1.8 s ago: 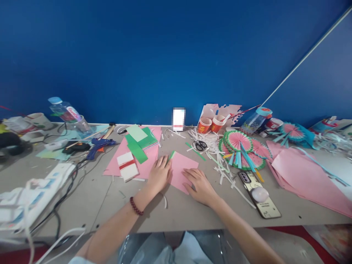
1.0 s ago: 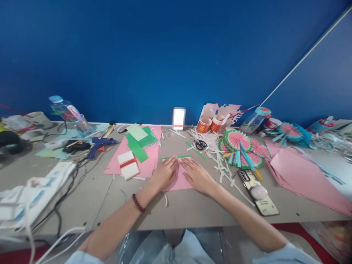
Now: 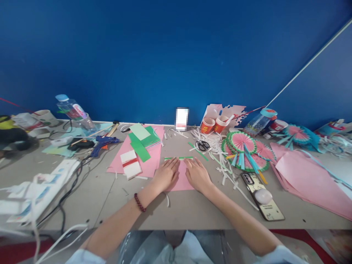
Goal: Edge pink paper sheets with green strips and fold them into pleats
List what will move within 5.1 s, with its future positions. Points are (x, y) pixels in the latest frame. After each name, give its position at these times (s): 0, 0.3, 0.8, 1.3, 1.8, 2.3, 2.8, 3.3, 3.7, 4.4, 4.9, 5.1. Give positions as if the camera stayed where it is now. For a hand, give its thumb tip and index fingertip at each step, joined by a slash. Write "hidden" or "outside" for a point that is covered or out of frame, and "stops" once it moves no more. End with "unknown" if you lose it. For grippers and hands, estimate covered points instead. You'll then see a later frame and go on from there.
pink paper sheet with green edge: (181, 174) (181, 174) (181, 174) (181, 174) (181, 174) (181, 173) (184, 166) (185, 167) (185, 158) stops
thin roll of double-sided tape: (202, 148) (202, 148) (202, 148) (202, 148) (202, 148) (202, 148) (202, 148) (202, 148) (204, 149) (213, 142) (215, 143) (212, 145)
black-handled scissors: (203, 146) (203, 146) (203, 146) (203, 146) (203, 146) (203, 146) (203, 146) (203, 146) (205, 147) (211, 146) stops
left hand: (177, 171)/(181, 161) (178, 171)/(181, 161) (177, 171)/(181, 161) (177, 172)/(181, 161) (176, 170)/(178, 157) (171, 163)/(175, 161) (174, 172)/(175, 172) (171, 165)/(174, 166) (173, 168)/(175, 160) (177, 172)/(175, 155) (173, 167)/(175, 161) (173, 167)/(175, 161)
right hand: (188, 169)/(183, 160) (188, 169)/(183, 158) (185, 170)/(181, 160) (191, 170)/(187, 160) (200, 161)/(195, 157) (186, 170)/(184, 162) (189, 163)/(186, 158) (201, 158)/(197, 151) (206, 154)/(203, 154) (215, 148)/(214, 148) (218, 147)/(217, 147) (220, 146)/(217, 147)

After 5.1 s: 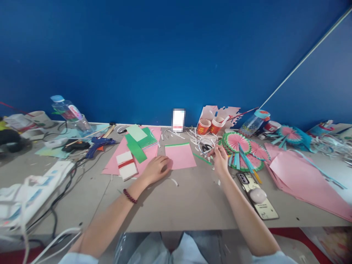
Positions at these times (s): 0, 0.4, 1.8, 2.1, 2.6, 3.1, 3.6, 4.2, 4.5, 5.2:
thin roll of double-sided tape: (207, 145) (186, 156) (189, 165) (195, 165) (198, 171) (198, 175) (197, 174) (197, 173) stops
left hand: (170, 168)/(172, 162) (172, 165)/(174, 157) (169, 163)/(172, 162) (169, 165)/(172, 164) (171, 170)/(175, 168) (170, 171)/(175, 171) stops
right hand: (215, 146)/(213, 148) (189, 162)/(186, 162) (187, 165)/(185, 165) (191, 165)/(189, 165) (188, 170)/(186, 170) (189, 172)/(185, 174) (189, 171)/(186, 172) (189, 171)/(185, 172) stops

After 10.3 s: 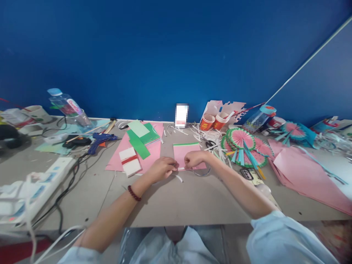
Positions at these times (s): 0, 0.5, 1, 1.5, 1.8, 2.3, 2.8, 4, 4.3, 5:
left hand: (171, 169)/(177, 172) (171, 169)/(177, 172) (171, 168)/(177, 172) (171, 168)/(177, 172) (170, 169)/(177, 172) (175, 174)/(183, 171) (177, 176)/(184, 172) (177, 175)/(185, 171) (177, 175)/(184, 172) (182, 176)/(187, 170)
right hand: (187, 170)/(189, 170) (187, 170)/(189, 168) (188, 171)/(189, 167) (188, 170)/(189, 167) (187, 171)/(189, 167) (187, 171)/(190, 167) (190, 168)/(194, 170) (193, 169)/(196, 171) stops

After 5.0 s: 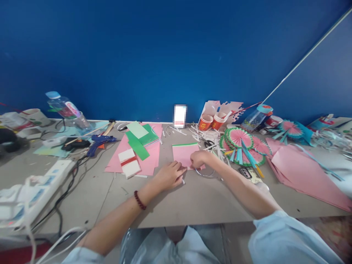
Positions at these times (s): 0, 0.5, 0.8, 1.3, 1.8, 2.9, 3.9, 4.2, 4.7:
pink paper sheet with green edge: (187, 158) (187, 159) (187, 159) (187, 159) (186, 158) (185, 158) (180, 157) stops

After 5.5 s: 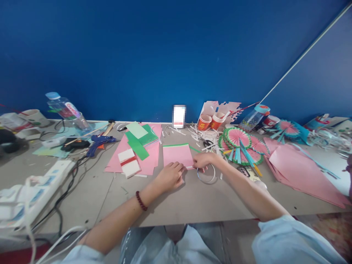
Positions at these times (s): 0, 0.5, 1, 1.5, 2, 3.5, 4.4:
thin roll of double-sided tape: (206, 173) (207, 173) (206, 173) (206, 173) (205, 172) (191, 164) (185, 168)
left hand: (181, 178)/(185, 172) (181, 177)/(185, 172) (181, 178)/(185, 172) (181, 177)/(185, 171) (181, 178)/(185, 171) (179, 164)/(185, 160) (178, 163)/(185, 160)
right hand: (197, 169)/(201, 173) (199, 168)/(202, 172) (200, 169)/(203, 174) (202, 169)/(202, 174) (201, 169)/(201, 172) (188, 163)/(189, 157) (207, 144)/(209, 144)

